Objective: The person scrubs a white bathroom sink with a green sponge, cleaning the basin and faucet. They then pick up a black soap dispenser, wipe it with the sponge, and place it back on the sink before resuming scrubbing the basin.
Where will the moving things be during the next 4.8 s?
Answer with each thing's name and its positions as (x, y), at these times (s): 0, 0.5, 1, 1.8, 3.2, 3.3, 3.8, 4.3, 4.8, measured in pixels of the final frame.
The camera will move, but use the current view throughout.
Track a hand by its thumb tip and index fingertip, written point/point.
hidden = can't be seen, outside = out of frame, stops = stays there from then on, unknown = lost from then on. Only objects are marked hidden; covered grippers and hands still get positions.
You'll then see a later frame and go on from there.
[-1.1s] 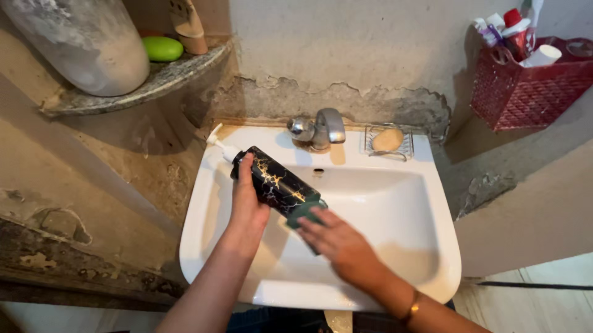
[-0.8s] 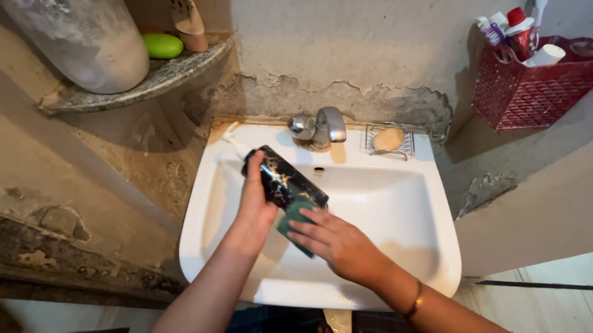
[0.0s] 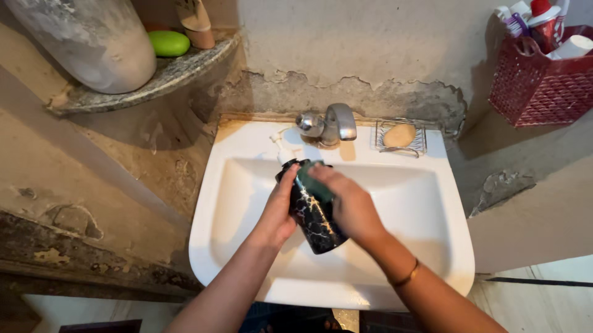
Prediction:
black soap dispenser with white pump: (310, 203) (317, 213) (304, 190) (265, 111) stops
green sponge: (314, 181) (328, 165) (351, 185) (371, 239) (255, 192) (254, 186) (381, 252) (316, 256) (290, 256)
left hand: (295, 170)/(307, 170) (315, 185)/(317, 173) (323, 189)/(293, 155) (281, 113)/(234, 89) (223, 174)/(220, 169) (223, 172)/(221, 167) (255, 190)/(256, 182) (289, 204)/(290, 201) (295, 216)/(293, 208)
right hand: (342, 192)/(318, 173) (349, 183)/(323, 159) (371, 191)/(346, 176) (374, 252)/(366, 246) (256, 191)/(257, 203) (260, 194)/(245, 182) (390, 244)/(384, 253) (331, 258)/(328, 258) (308, 256)/(288, 258)

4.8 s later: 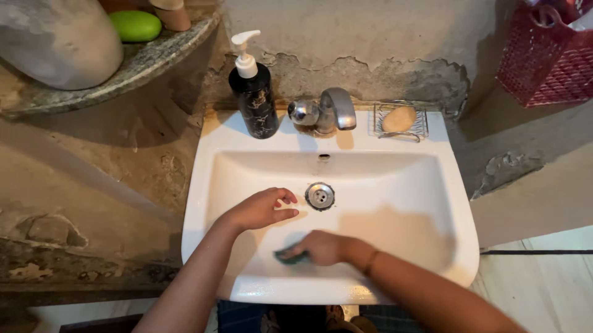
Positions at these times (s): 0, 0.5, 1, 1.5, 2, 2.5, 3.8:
green sponge: (291, 255) (364, 254) (390, 194) (331, 189) (304, 230) (295, 248) (290, 232)
left hand: (295, 215)/(292, 205) (288, 219)/(283, 210) (286, 215)/(281, 207) (281, 211)/(275, 205) (315, 219)/(309, 200) (291, 218)/(282, 208) (293, 214)/(285, 207)
right hand: (310, 254)/(289, 257) (365, 259)/(379, 261) (401, 220)/(385, 217) (332, 203)/(329, 202) (317, 229)/(311, 231) (312, 251)/(300, 251) (304, 235)/(293, 236)

